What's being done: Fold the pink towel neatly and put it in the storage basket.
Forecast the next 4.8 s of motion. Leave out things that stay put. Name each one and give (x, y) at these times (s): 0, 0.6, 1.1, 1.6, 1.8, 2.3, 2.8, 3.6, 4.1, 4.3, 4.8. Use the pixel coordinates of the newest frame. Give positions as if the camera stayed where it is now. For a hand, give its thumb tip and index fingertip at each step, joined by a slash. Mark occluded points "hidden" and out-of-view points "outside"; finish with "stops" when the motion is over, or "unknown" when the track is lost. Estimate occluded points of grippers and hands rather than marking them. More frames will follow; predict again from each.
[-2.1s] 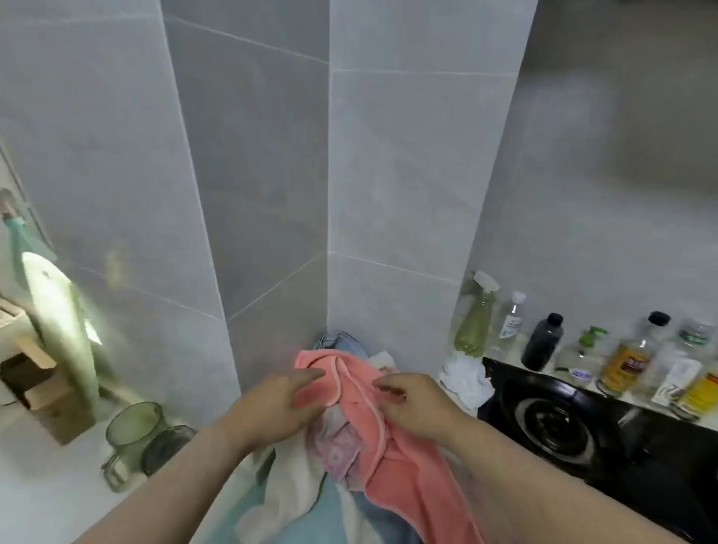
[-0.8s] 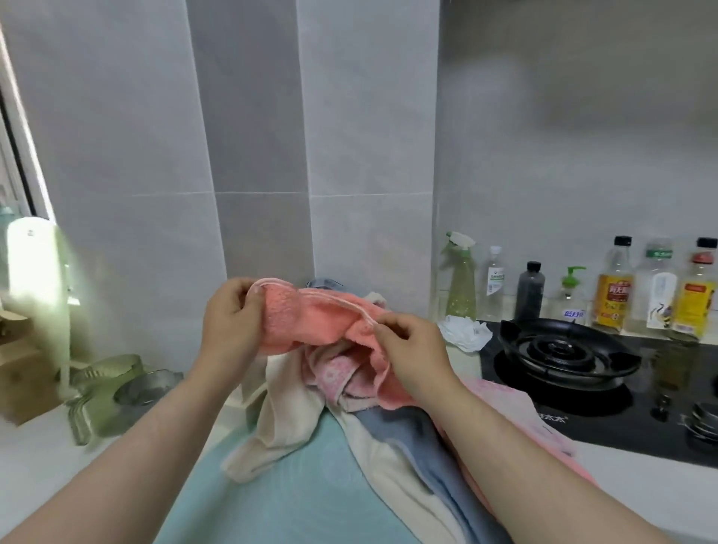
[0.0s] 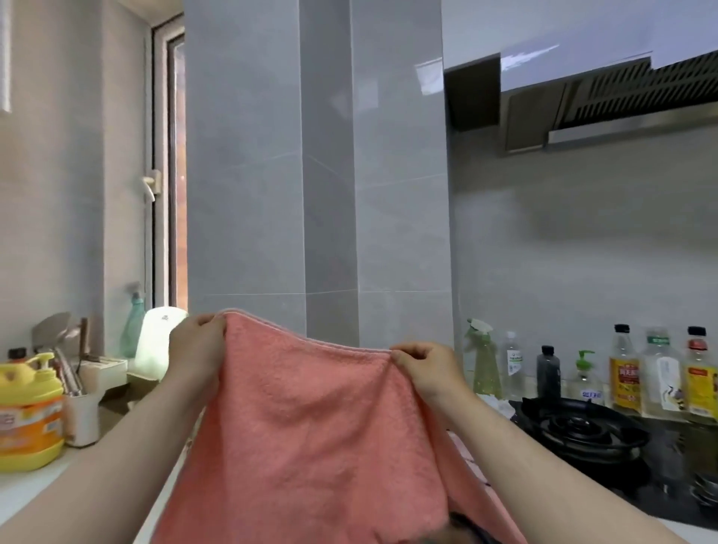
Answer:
coral pink towel: (320, 443) (398, 533) outside outside outside (383, 540) (402, 527) outside outside outside (388, 539)
left hand: (226, 317)/(235, 316) (358, 453)/(367, 459) (379, 488)/(387, 492) (428, 523)/(429, 504) (401, 497)/(395, 510) (347, 474)/(354, 484) (370, 497)/(357, 501) (381, 482)/(388, 482) (397, 495)/(397, 489) (390, 498)/(395, 490) (364, 489)/(376, 494)
right hand: (388, 353)/(387, 353) (458, 467)/(446, 462) outside (431, 490)/(428, 500) (443, 522)/(441, 512) (497, 479)/(487, 487) (512, 410)/(506, 420) (388, 490)/(383, 471) (394, 507)/(375, 492) (394, 521)/(372, 496) (420, 486)/(399, 475)

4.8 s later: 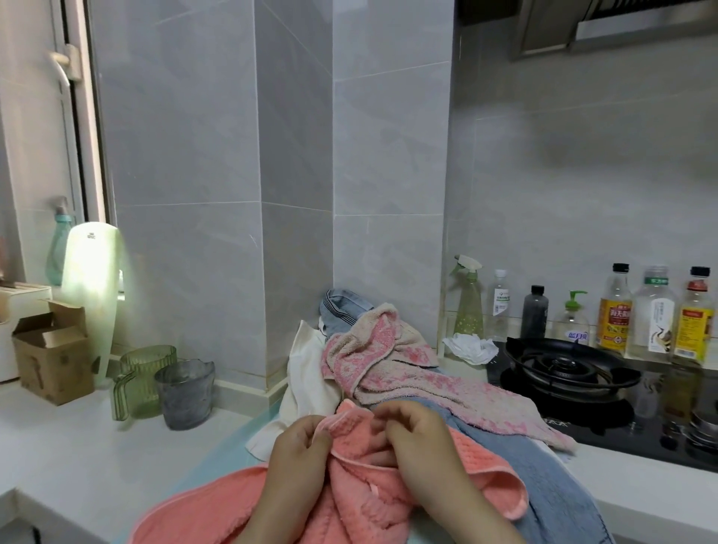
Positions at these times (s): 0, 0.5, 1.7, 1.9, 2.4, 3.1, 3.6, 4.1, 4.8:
coral pink towel: (353, 488) (332, 498) (350, 498) (342, 492) (302, 486) (321, 416) (349, 346) (375, 353) (341, 389)
left hand: (327, 431)/(341, 437) (295, 433)/(301, 419) (221, 405)/(239, 400) (222, 414)/(241, 408) (206, 425)/(222, 404) (176, 306)/(182, 292) (142, 211)/(170, 194) (143, 168)/(156, 161) (140, 243)/(136, 238)
right hand: (395, 429)/(371, 417) (385, 494)/(376, 492) (464, 480)/(477, 491) (403, 421)/(385, 404) (340, 412)/(347, 405) (439, 298)/(435, 288) (509, 204)/(511, 191) (546, 161)/(540, 155) (514, 222)/(501, 232)

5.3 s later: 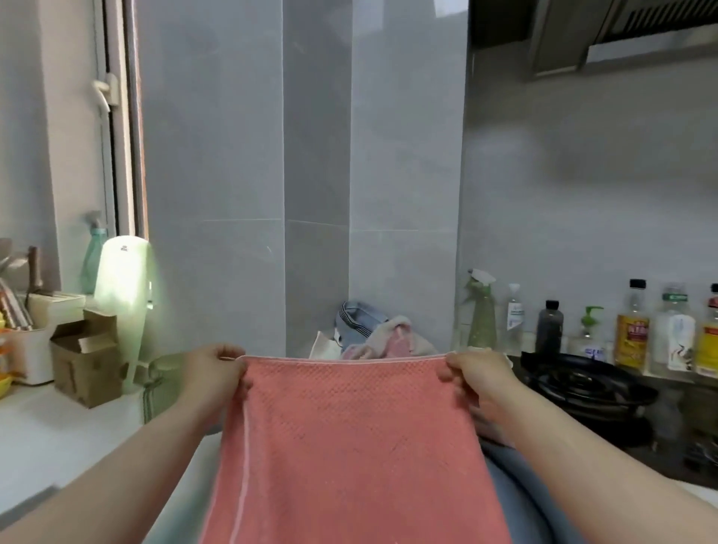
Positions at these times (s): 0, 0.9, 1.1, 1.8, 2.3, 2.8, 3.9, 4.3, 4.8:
coral pink towel: (353, 449) (336, 492) (343, 494) (358, 514) (356, 510) (363, 519) (344, 499) (346, 496) (349, 494)
left hand: (243, 363)/(247, 357) (289, 457)/(282, 431) (215, 529)/(220, 541) (245, 488)/(247, 489) (198, 513)/(201, 506) (205, 514)/(200, 511) (255, 429)/(252, 430) (246, 411)/(247, 408) (241, 376)/(247, 375)
right hand: (449, 365)/(446, 366) (350, 502)/(346, 442) (308, 540)/(308, 515) outside/(256, 536) outside outside (439, 396)/(436, 397) (433, 383)/(434, 379) (455, 369)/(451, 366)

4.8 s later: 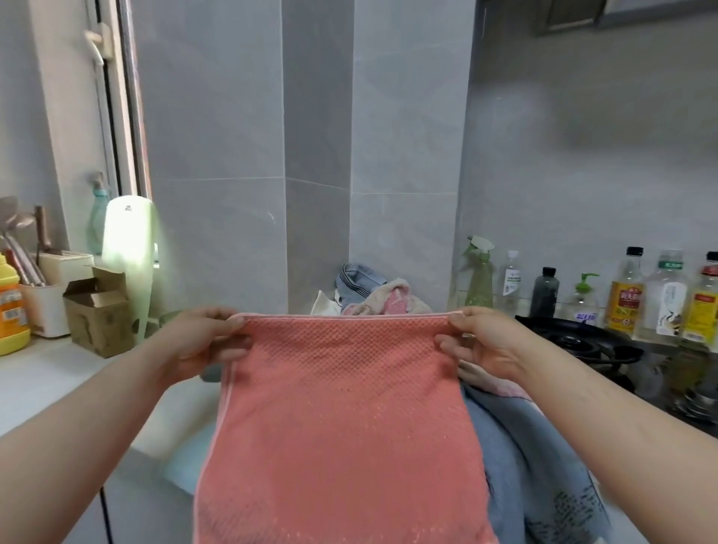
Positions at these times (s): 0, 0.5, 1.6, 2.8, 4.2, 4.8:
coral pink towel: (346, 428) (346, 475) (348, 506) (359, 478) (364, 433) (385, 454)
left hand: (245, 324)/(251, 324) (205, 400)/(211, 395) outside (278, 434)/(275, 433) (245, 431)/(261, 395) (328, 442)/(329, 385)
right hand: (448, 322)/(444, 319) (489, 402)/(466, 380) (512, 523)/(474, 501) (457, 442)/(425, 372) (481, 459)/(458, 382) (481, 482)/(452, 402)

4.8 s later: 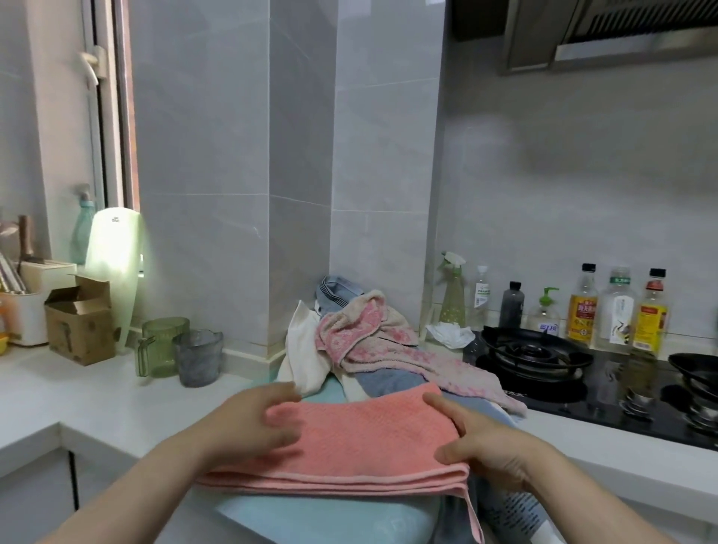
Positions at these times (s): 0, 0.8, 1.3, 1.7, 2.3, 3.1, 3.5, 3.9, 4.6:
coral pink towel: (353, 445) (368, 429) (324, 438) (303, 436) (287, 445) (287, 451) (297, 456) (300, 453) (286, 410)
left hand: (302, 434)/(305, 384) (395, 482)/(370, 407) (274, 346)/(324, 381) (299, 410)/(304, 410) (248, 426)/(259, 401) (289, 403)/(296, 368) (296, 436)/(296, 400) (299, 437)/(296, 397) (292, 354)/(303, 336)
right hand: (438, 467)/(417, 400) (441, 415)/(424, 350) (305, 366)/(303, 346) (320, 444)/(329, 400) (330, 480)/(305, 431) (323, 414)/(323, 393) (320, 437)/(326, 408) (326, 426)/(338, 423) (329, 380)/(328, 332)

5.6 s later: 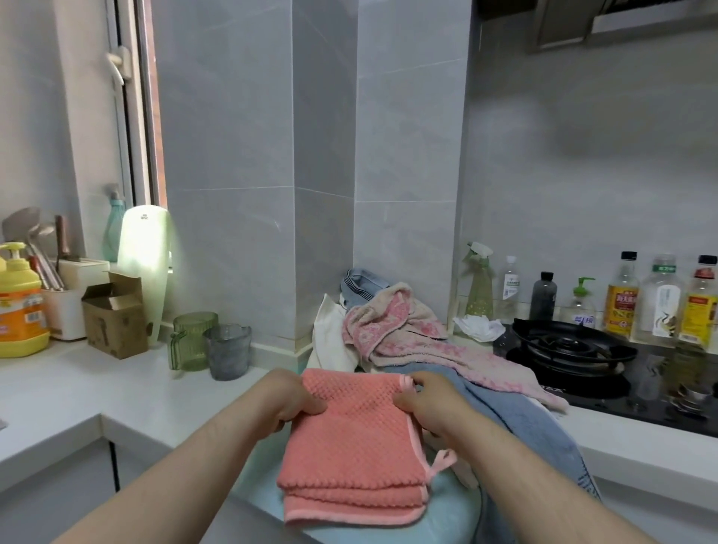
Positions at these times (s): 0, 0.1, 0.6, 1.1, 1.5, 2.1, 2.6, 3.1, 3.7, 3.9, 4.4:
coral pink towel: (353, 445) (355, 436) (352, 431) (351, 426) (351, 440) (352, 443) (349, 447) (352, 449) (348, 412) stops
left hand: (324, 407)/(310, 407) (321, 397)/(314, 395) (307, 397)/(320, 388) (304, 419)/(318, 391) (317, 386)/(321, 411) (315, 434)/(311, 426) (315, 437)/(317, 405) (315, 446)/(313, 410) (307, 387)/(307, 357) (310, 392)/(317, 373) (318, 397)/(315, 376)
right hand: (395, 398)/(392, 393) (400, 388)/(395, 386) (399, 385)/(390, 370) (390, 406)/(384, 383) (385, 400)/(391, 407) (392, 432)/(381, 420) (379, 424)/(386, 413) (382, 439)/(400, 412) (380, 391)/(387, 364) (381, 398)/(382, 374) (379, 400)/(382, 370)

